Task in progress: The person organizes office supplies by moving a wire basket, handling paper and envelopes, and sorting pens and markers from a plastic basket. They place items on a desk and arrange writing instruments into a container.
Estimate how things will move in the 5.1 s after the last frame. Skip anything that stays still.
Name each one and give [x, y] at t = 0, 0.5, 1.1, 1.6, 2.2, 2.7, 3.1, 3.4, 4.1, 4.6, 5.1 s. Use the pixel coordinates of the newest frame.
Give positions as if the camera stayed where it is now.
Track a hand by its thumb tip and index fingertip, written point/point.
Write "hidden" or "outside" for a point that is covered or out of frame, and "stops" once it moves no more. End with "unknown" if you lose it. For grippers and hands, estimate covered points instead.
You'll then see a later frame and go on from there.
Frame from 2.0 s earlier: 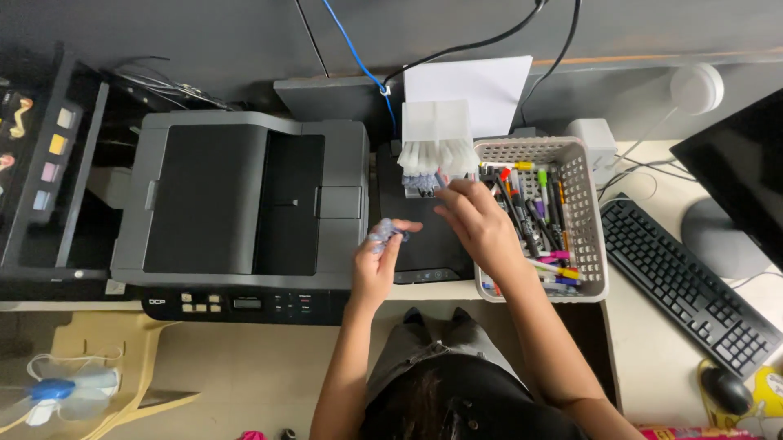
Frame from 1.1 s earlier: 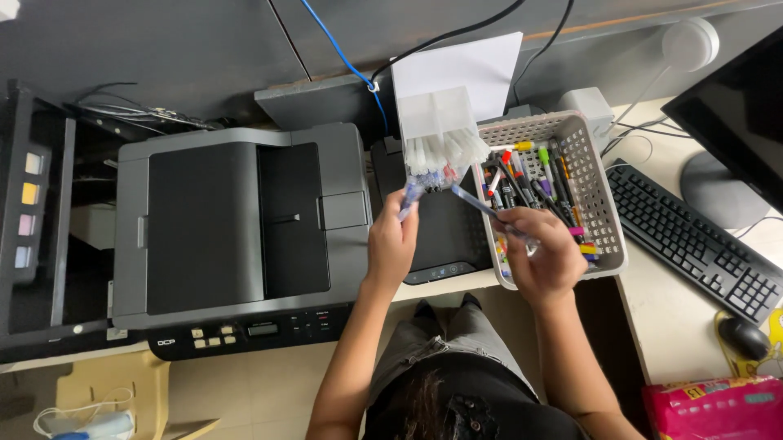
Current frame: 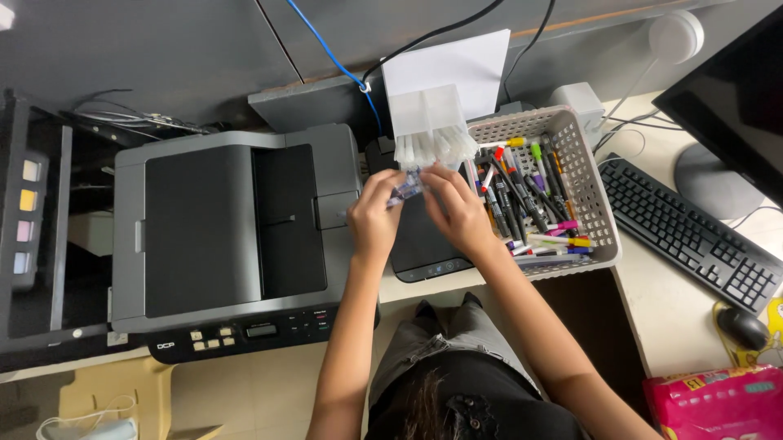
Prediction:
blue ballpoint pen: [401, 192] [398, 194] [459, 190] [433, 182] hidden hidden hidden hidden hidden hidden hidden
blue ballpoint pen: [398, 196] [392, 199] [370, 214] [374, 217] [424, 211] [483, 191] [463, 191] [453, 189] [428, 179] [417, 172] hidden
blue ballpoint pen: [395, 198] [388, 202] [367, 216] [378, 221] [419, 214] [395, 203] [388, 205] [388, 199] stops
left hand: [400, 192]/[400, 175] [402, 194]/[394, 175] [388, 197]/[396, 196] [387, 213]/[402, 199] [430, 219]/[425, 209] [409, 201]/[417, 189] [405, 198]/[405, 201] [397, 198]/[403, 198] stops
right hand: [426, 193]/[424, 175] [418, 181]/[417, 169] [495, 186]/[490, 184] [441, 201]/[444, 191] [438, 210]/[436, 200] [527, 193]/[530, 185] [483, 200]/[488, 200] [476, 201]/[480, 200] [435, 196]/[433, 188] [421, 174]/[424, 164] [424, 180]/[417, 167]

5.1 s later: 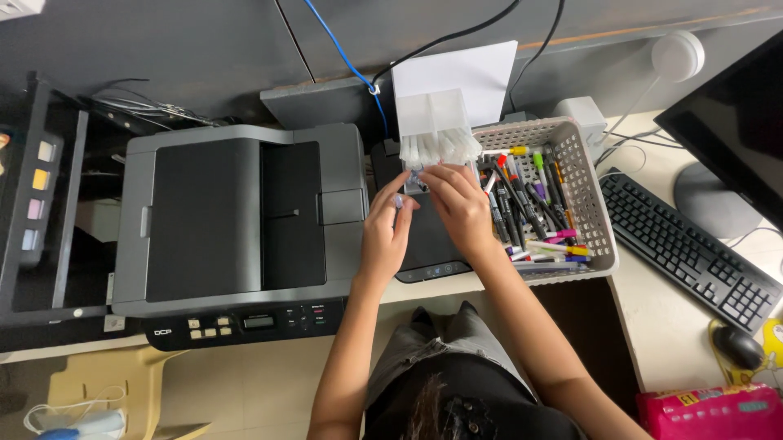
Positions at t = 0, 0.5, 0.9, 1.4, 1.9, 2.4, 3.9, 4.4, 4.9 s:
translucent plastic pen organizer: [437, 137] [437, 137] [437, 137] [437, 137] [437, 137] [437, 137] [424, 125] stops
blue ballpoint pen: [398, 202] [397, 203] [402, 209] [405, 217] [448, 208] [446, 194] [409, 166] hidden hidden
left hand: [409, 201]/[411, 197] [408, 203]/[412, 208] [411, 208]/[412, 211] [412, 217]/[413, 217] [407, 198]/[404, 180] [399, 169]/[393, 162] [399, 175]/[396, 161] [404, 177]/[397, 161] [407, 170]/[393, 138]
right hand: [431, 184]/[425, 171] [432, 179]/[434, 169] [437, 194]/[425, 172] [438, 218]/[431, 198] [481, 202]/[485, 195] [468, 214]/[477, 209] [405, 174]/[409, 168] [410, 167]/[428, 170] [453, 158]/[457, 140]

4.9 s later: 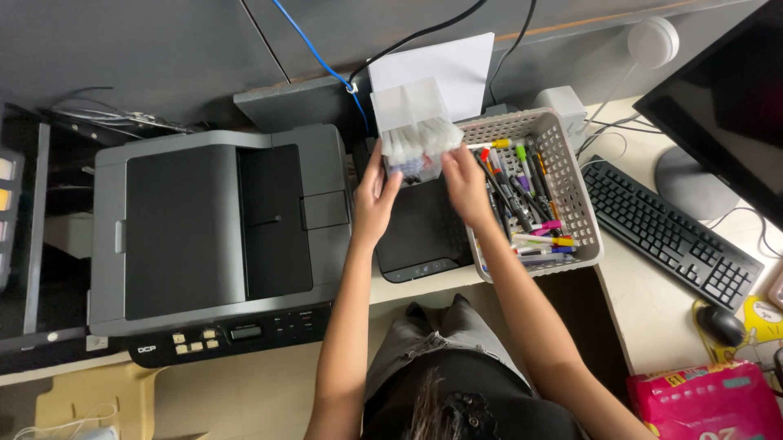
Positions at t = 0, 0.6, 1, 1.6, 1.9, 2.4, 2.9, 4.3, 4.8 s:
translucent plastic pen organizer: [415, 128] [416, 131] [416, 132] [418, 132] [420, 129] [419, 126] [419, 129] [428, 135] [413, 150]
left hand: [398, 173]/[383, 141] [388, 169]/[380, 151] [391, 171]/[385, 164] [398, 174]/[387, 167] [397, 170]/[384, 145] [395, 164]/[387, 153] [391, 168]/[386, 160] [407, 174]/[395, 156] [421, 198]/[381, 166]
right hand: [444, 158]/[448, 140] [435, 163]/[450, 150] [441, 159]/[453, 149] [439, 162]/[452, 150] [422, 186]/[424, 179] [409, 180]/[403, 163] [421, 169]/[424, 162] [428, 173]/[438, 160] [431, 184]/[435, 172]

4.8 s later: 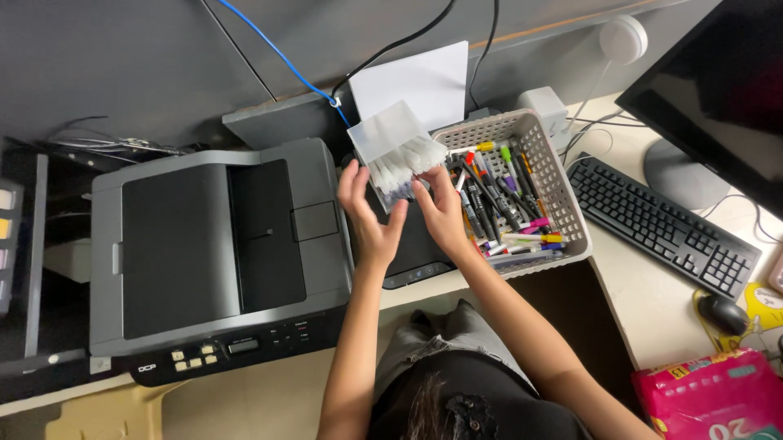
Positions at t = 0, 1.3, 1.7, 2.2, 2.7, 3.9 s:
white translucent pen: hidden hidden [565, 140] [571, 134] [525, 186] [412, 192]
white translucent pen: hidden hidden hidden [546, 209] [529, 189] [410, 195]
left hand: [404, 198]/[364, 169] [506, 210]/[502, 199] [544, 189]/[542, 170] [539, 187]/[533, 174] [499, 189]/[490, 177] [407, 200]/[399, 193]
right hand: [416, 185]/[419, 173] [479, 173]/[486, 168] [564, 123]/[572, 106] [566, 147]/[568, 116] [543, 179]/[535, 153] [425, 204]/[418, 186]

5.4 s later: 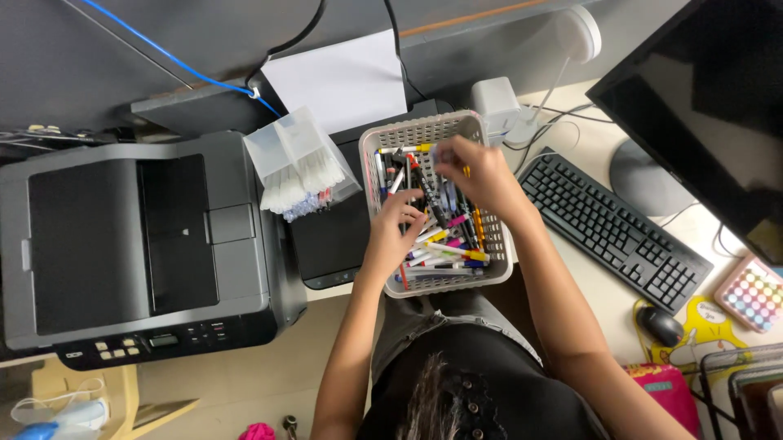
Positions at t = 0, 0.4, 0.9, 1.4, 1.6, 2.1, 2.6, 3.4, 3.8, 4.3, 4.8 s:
small bunch of blue pens: [448, 189] [358, 227] [347, 211] [346, 195] [345, 194] [345, 173] stops
left hand: [423, 216]/[421, 195] [368, 226]/[362, 218] [359, 218]/[352, 203] [361, 214]/[353, 198] [361, 218]/[355, 200] [407, 229]/[403, 213] [432, 231]/[423, 216] [402, 219]/[404, 207] [406, 243]/[397, 230] [422, 219]/[421, 206] [427, 215]/[425, 209]
right hand: [440, 169]/[442, 152] [391, 228]/[384, 213] [360, 214]/[352, 199] [363, 199]/[355, 184] [362, 198]/[356, 180] [418, 208]/[396, 201] [442, 190]/[437, 190] [427, 199]/[421, 190] [465, 206]/[462, 201] [456, 231]/[439, 219] [471, 213]/[468, 211]

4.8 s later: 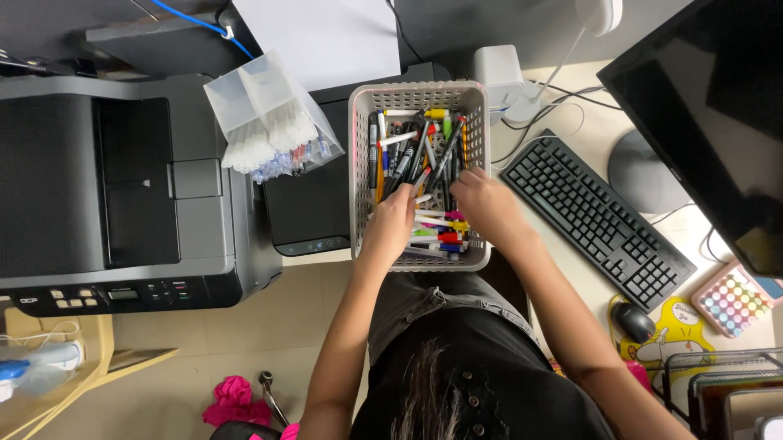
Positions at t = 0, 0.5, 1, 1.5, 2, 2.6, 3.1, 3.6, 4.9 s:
slim black pen: [447, 156] [434, 162] [495, 176] [511, 176] [504, 179] [358, 212] [292, 192] [291, 179] hidden
gray and black pen: hidden hidden hidden [443, 128] [444, 163] [360, 221] [293, 201] [289, 180] hidden
left hand: [414, 200]/[412, 193] [401, 202]/[396, 183] [436, 184]/[436, 175] [467, 163]/[453, 140] [455, 155]/[455, 153] [359, 232]/[363, 191] [298, 197]/[284, 177] [290, 206]/[284, 199] [414, 191]/[410, 169]
right hand: [460, 201]/[457, 198] [430, 193]/[442, 185] [489, 166]/[496, 151] [514, 163]/[522, 148] [508, 168]/[510, 155] [379, 226]/[356, 206] [312, 204]/[287, 185] [309, 195]/[302, 185] [425, 163]/[439, 140]

